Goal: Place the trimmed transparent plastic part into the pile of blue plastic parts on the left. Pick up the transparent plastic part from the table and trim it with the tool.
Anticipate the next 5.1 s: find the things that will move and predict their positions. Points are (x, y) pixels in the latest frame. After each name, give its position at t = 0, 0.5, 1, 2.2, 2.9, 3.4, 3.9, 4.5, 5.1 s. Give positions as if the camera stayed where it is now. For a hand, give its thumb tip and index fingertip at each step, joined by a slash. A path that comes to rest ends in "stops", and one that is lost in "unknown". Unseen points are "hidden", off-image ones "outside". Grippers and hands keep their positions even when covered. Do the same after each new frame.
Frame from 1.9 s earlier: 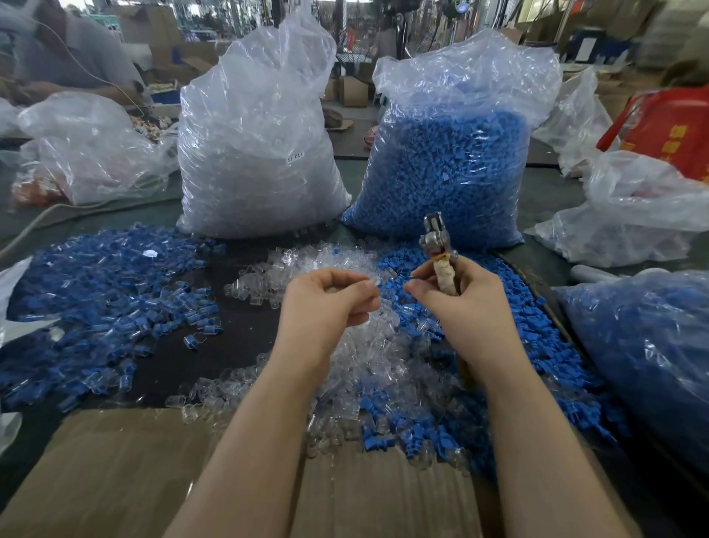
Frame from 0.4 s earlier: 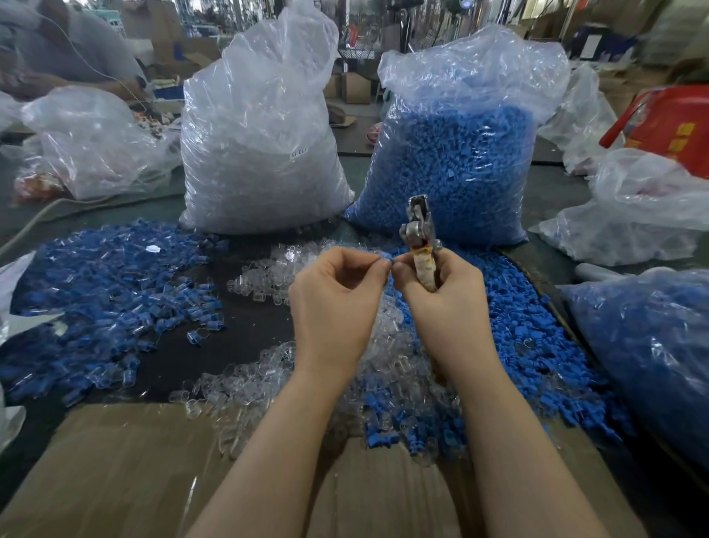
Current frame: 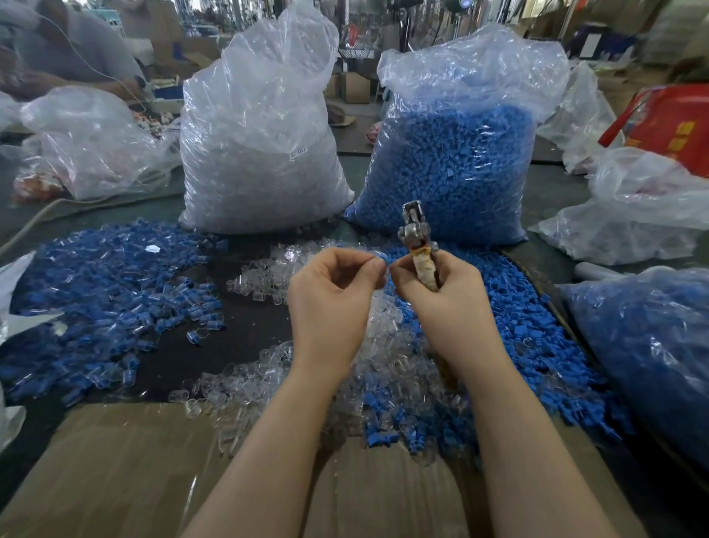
metal pliers with taped yellow handle: (420, 246) (413, 263) (414, 251) (398, 278) (424, 279) (398, 287) (391, 279) (448, 300) (435, 280)
left hand: (377, 265)/(378, 261) (368, 259)/(369, 257) (382, 272)/(383, 270) (369, 261)/(370, 259) (164, 304)/(167, 293) (380, 270)/(380, 287) (384, 281)/(377, 275) (314, 314)/(307, 290) (305, 323)/(321, 302)
right hand: (393, 267)/(394, 277) (395, 288)/(402, 293) (391, 270)/(397, 269) (395, 307)/(391, 305) (412, 301)/(422, 307) (391, 305)/(409, 306) (415, 308)/(414, 286) (466, 331)/(479, 335) (426, 309)/(433, 309)

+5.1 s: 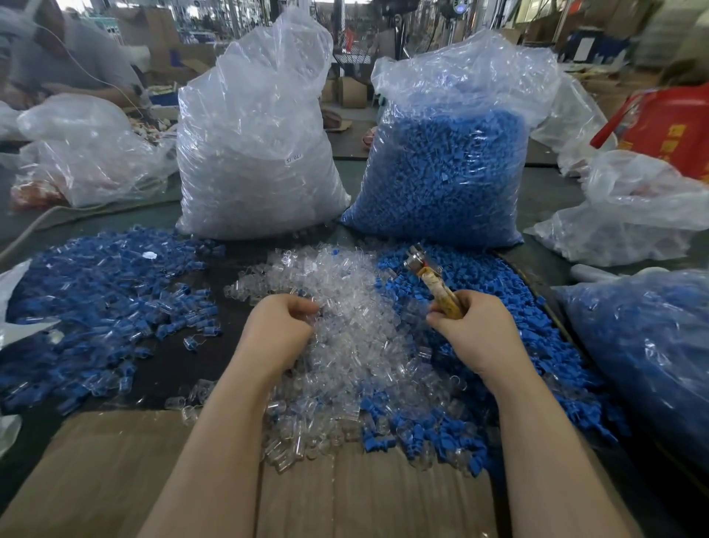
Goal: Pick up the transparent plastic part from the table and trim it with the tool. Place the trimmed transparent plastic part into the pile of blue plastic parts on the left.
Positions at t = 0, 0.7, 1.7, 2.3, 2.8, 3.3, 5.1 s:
metal pliers with taped yellow handle: (433, 283) (441, 259) (427, 243) (414, 244) (403, 251) (395, 283) (463, 278)
small transparent plastic part: (316, 311) (356, 282) (386, 280) (389, 273) (376, 271) (361, 262) hidden
left hand: (304, 328)/(319, 306) (353, 283)/(344, 275) (384, 283)/(382, 280) (388, 278)/(386, 276) (369, 270)/(369, 275) (351, 264)/(355, 267) unknown
right hand: (424, 312)/(431, 312) (426, 288)/(429, 292) (397, 272)/(402, 279) (395, 274)/(397, 280) (389, 285)/(387, 284) (392, 324)/(393, 315) (465, 303)/(471, 314)

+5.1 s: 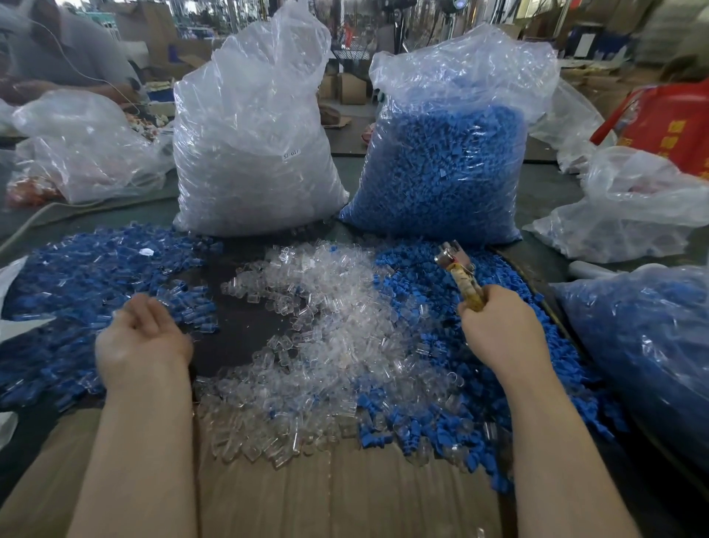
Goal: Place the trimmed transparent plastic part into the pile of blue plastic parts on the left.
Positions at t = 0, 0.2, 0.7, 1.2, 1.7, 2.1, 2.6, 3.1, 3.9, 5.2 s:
metal pliers with taped yellow handle: (461, 275) (448, 289) (444, 301) (444, 300) (448, 257) (436, 239) (419, 243) (408, 239) (394, 276) (467, 263)
small transparent plastic part: hidden hidden hidden (307, 322) (362, 279) (377, 280) (383, 266) (381, 268) (357, 252) hidden
right hand: (463, 300)/(469, 312) (458, 318)/(467, 322) (464, 330)/(473, 331) (463, 329)/(472, 328) (440, 285)/(433, 283) (404, 268)/(403, 271) (395, 267)/(400, 274) (390, 270)/(386, 279) (389, 315)/(393, 310) (458, 289)/(464, 305)

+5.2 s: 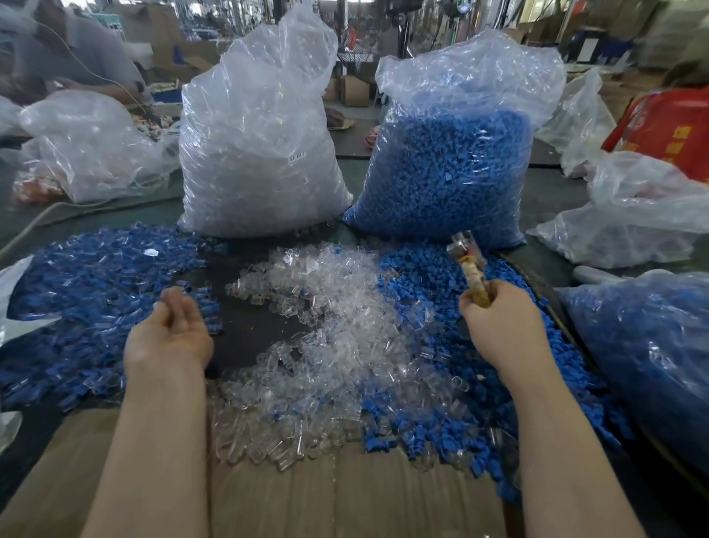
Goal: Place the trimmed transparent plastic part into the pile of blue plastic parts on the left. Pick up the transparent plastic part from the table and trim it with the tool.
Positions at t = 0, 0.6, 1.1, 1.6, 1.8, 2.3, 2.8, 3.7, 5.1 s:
metal pliers with taped yellow handle: (471, 267) (454, 300) (447, 309) (459, 275) (461, 262) (454, 251) (441, 242) (430, 240) (414, 242)
small transparent plastic part: hidden hidden (305, 335) (331, 285) (349, 282) (365, 287) (381, 285) (386, 269) (384, 266)
left hand: (163, 303)/(167, 292) (249, 278)/(252, 274) (301, 335)/(307, 335) (321, 289)/(333, 282) (341, 288)/(353, 282) (358, 304)/(363, 286) (385, 302)/(383, 282) (386, 273)/(378, 267) (380, 271)/(380, 269)
right hand: (462, 293)/(467, 309) (468, 332)/(476, 334) (467, 338)/(473, 339) (447, 299)/(455, 312) (441, 287)/(445, 298) (428, 278)/(429, 286) (405, 270)/(407, 276) (399, 263)/(403, 273) (393, 275)/(385, 274)

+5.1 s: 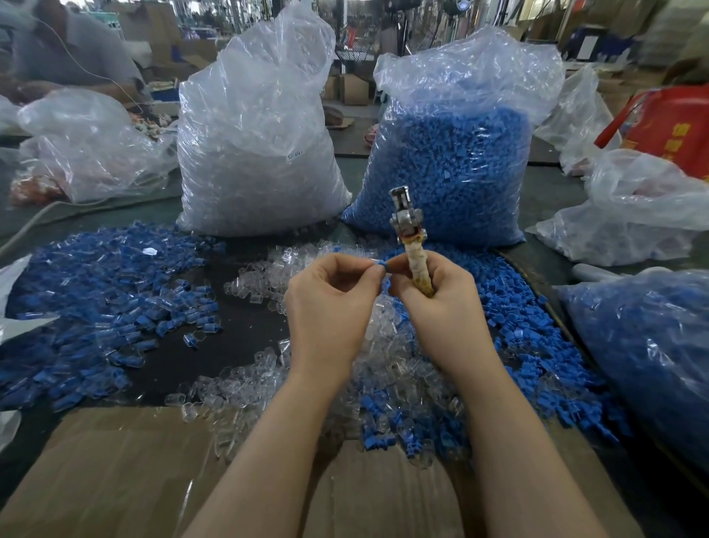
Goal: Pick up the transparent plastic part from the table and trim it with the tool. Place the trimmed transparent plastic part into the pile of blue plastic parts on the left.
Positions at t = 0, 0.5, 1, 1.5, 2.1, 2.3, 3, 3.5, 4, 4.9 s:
metal pliers with taped yellow handle: (412, 240) (398, 281) (397, 282) (422, 270) (454, 291) (450, 297) (443, 308) (443, 300) (449, 256) (422, 241)
small transparent plastic part: (382, 264) (363, 257) (364, 259) (263, 259) hidden hidden hidden hidden hidden hidden
small transparent plastic part: hidden hidden hidden hidden hidden hidden hidden (310, 324) (352, 279) (366, 269)
left hand: (379, 269)/(378, 267) (362, 264)/(361, 260) (361, 264)/(360, 260) (264, 261)/(264, 260) (155, 293)/(153, 289) (229, 267)/(228, 262) (310, 329)/(315, 312) (314, 329)/(310, 318) (346, 289)/(348, 276) (365, 269)/(361, 265)
right hand: (392, 273)/(384, 272) (392, 318)/(391, 311) (410, 324)/(396, 326) (416, 300)/(422, 307) (462, 322)/(471, 327) (462, 327)/(470, 328) (457, 335)/(465, 331) (455, 323)/(466, 324) (430, 289)/(437, 295) (395, 272)/(400, 278)

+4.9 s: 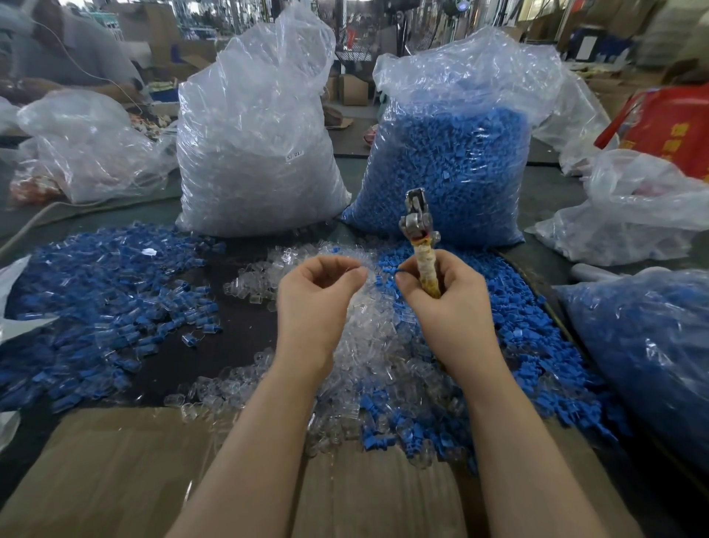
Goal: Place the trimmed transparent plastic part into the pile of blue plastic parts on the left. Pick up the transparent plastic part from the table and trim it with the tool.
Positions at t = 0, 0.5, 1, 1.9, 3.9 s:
metal pliers with taped yellow handle: (422, 242) (406, 249) (408, 245) (398, 266) (449, 293)
small transparent plastic part: (367, 270) (368, 265) (384, 268) (354, 254) hidden
left hand: (365, 270)/(362, 266) (365, 267)/(364, 263) (381, 273)/(383, 265) (352, 261)/(350, 257) (207, 267)/(209, 261)
right hand: (396, 272)/(401, 279) (384, 276)/(396, 287) (387, 272)/(406, 289) (385, 307)/(385, 302) (457, 321)/(465, 328)

